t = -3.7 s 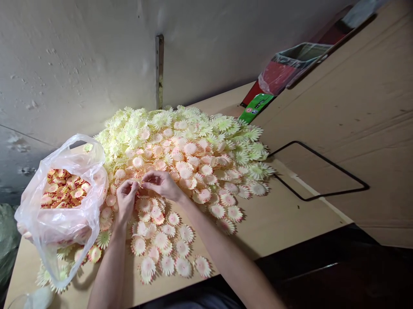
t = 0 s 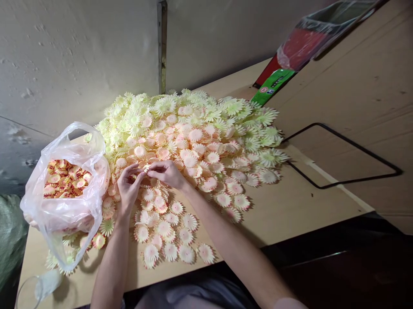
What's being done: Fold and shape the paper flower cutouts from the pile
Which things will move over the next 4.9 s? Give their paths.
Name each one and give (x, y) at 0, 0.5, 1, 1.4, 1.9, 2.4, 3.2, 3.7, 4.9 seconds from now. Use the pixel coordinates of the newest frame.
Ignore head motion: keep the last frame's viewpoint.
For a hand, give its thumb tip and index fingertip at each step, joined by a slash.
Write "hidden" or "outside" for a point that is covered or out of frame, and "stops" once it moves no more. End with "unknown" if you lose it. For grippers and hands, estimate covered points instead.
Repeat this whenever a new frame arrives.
small stack of pink flower cutouts: (146, 169) (146, 169) (141, 171) (133, 174) (143, 169) (134, 176) (134, 173) (149, 172) (149, 174)
left hand: (145, 173)/(138, 166) (143, 173)/(138, 168) (134, 171)/(130, 168) (133, 171)/(132, 168) (141, 173)/(142, 174) (134, 170)/(135, 171) (134, 171)/(132, 165) (147, 177)/(147, 174) (149, 182)/(146, 172)
right hand: (148, 173)/(146, 174) (146, 173)/(146, 174) (148, 174)/(148, 174) (159, 161)/(158, 166) (147, 172)/(146, 174) (155, 159)/(156, 166) (159, 185)/(157, 183) (152, 176)/(149, 173) (151, 173)/(153, 170)

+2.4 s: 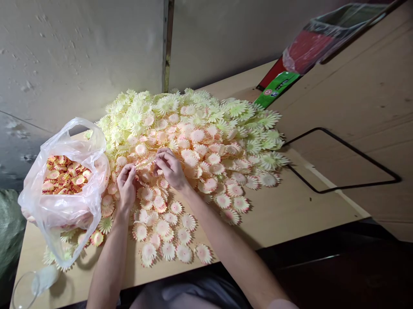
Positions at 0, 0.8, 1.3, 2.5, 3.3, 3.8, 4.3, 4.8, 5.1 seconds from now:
small stack of pink flower cutouts: (134, 174) (134, 172) (149, 170) (149, 173) (143, 172) (143, 173) (143, 172) (146, 173) (146, 174)
left hand: (135, 169)/(135, 170) (134, 170)/(133, 163) (148, 176)/(148, 172) (150, 181)/(147, 171) (145, 176)/(146, 170) (146, 176)/(151, 180) (146, 175)/(142, 167) (149, 179)/(144, 168) (148, 178)/(146, 170)
right hand: (156, 158)/(157, 165) (159, 185)/(157, 182) (153, 175)/(150, 172) (151, 172)/(153, 169) (146, 177)/(142, 176) (147, 177)/(143, 176) (148, 176)/(145, 177) stops

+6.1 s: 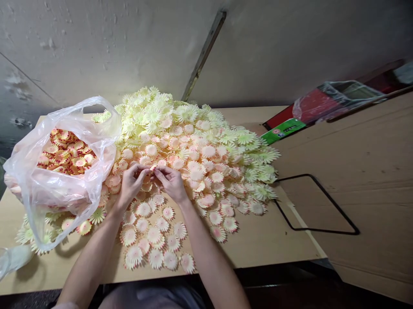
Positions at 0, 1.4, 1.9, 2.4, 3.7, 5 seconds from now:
left hand: (150, 170)/(151, 170) (149, 170)/(148, 166) (143, 167)/(141, 165) (148, 171)/(138, 161) (151, 174)/(154, 164) (148, 171)/(148, 167)
right hand: (155, 171)/(151, 171) (153, 174)/(152, 172) (159, 169)/(159, 170) (152, 175)/(150, 171) (151, 176)/(150, 178) (150, 179)/(150, 176)

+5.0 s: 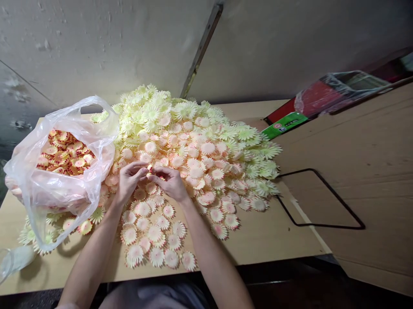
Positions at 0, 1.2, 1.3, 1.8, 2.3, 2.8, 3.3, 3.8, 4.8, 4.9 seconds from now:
small stack of pink flower cutouts: (149, 173) (144, 169) (146, 170) (145, 170) (146, 172) (152, 170) (154, 173) (135, 168) (142, 231) (141, 214)
bunch of loose pink flower cutouts: (155, 233) (155, 233) (155, 233) (155, 233) (155, 233) (155, 233) (155, 233) (155, 233) (154, 217) (153, 198)
pink-tipped flower cutout: hidden (156, 168) (158, 169) (155, 169) (155, 170) (161, 169) (165, 165) (170, 160) hidden hidden
left hand: (147, 170)/(147, 165) (143, 165)/(141, 171) (142, 164)/(141, 171) (142, 165)/(142, 170) (147, 169)/(148, 168) (153, 171)/(152, 171) (154, 172)/(154, 168) (135, 162)/(133, 161) (147, 233)/(144, 239) (146, 214)/(144, 220)
right hand: (149, 178)/(150, 175) (162, 165)/(161, 170) (164, 164)/(162, 168) (163, 166)/(161, 169) (163, 166)/(161, 170) (154, 170)/(157, 176) (159, 164)/(161, 172) (170, 162)/(172, 165) (152, 239)/(153, 202) (146, 217)/(144, 186)

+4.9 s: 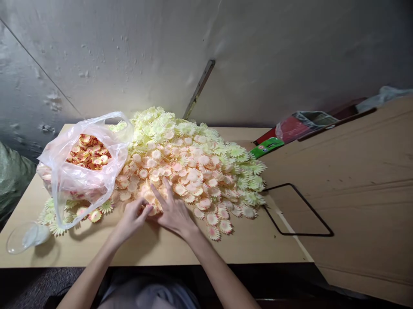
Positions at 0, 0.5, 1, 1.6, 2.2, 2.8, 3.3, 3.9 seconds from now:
small stack of pink flower cutouts: (146, 206) (131, 198) (150, 174) (162, 176) (161, 177) (147, 176) (152, 175) (158, 175)
bunch of loose pink flower cutouts: (157, 196) (180, 163) hidden hidden hidden hidden hidden hidden
left hand: (152, 206)/(149, 212) (136, 196)/(135, 198) (154, 174)/(154, 176) (162, 182)/(162, 178) (159, 179)/(157, 178) (147, 169)/(146, 173) (155, 176)/(153, 174) (156, 176)/(156, 179)
right hand: (150, 211)/(151, 184) (175, 165)/(176, 161) (176, 163)/(173, 165) (162, 176)/(162, 182) (160, 177)/(162, 182) (164, 175)/(164, 179) (164, 174)/(162, 178) (161, 175)/(159, 180)

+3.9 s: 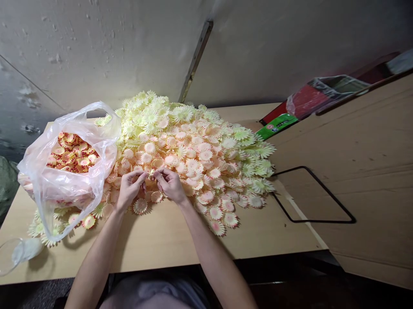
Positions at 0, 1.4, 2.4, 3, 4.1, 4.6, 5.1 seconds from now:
small stack of pink flower cutouts: (152, 173) (150, 175) (151, 176) (145, 176) (150, 174) (152, 174) (141, 177)
right hand: (154, 173)/(153, 178) (152, 178)/(153, 179) (152, 178)/(151, 180) (151, 177)/(152, 179) (153, 179)/(153, 181) (152, 178)/(153, 183) (164, 167)/(163, 171)

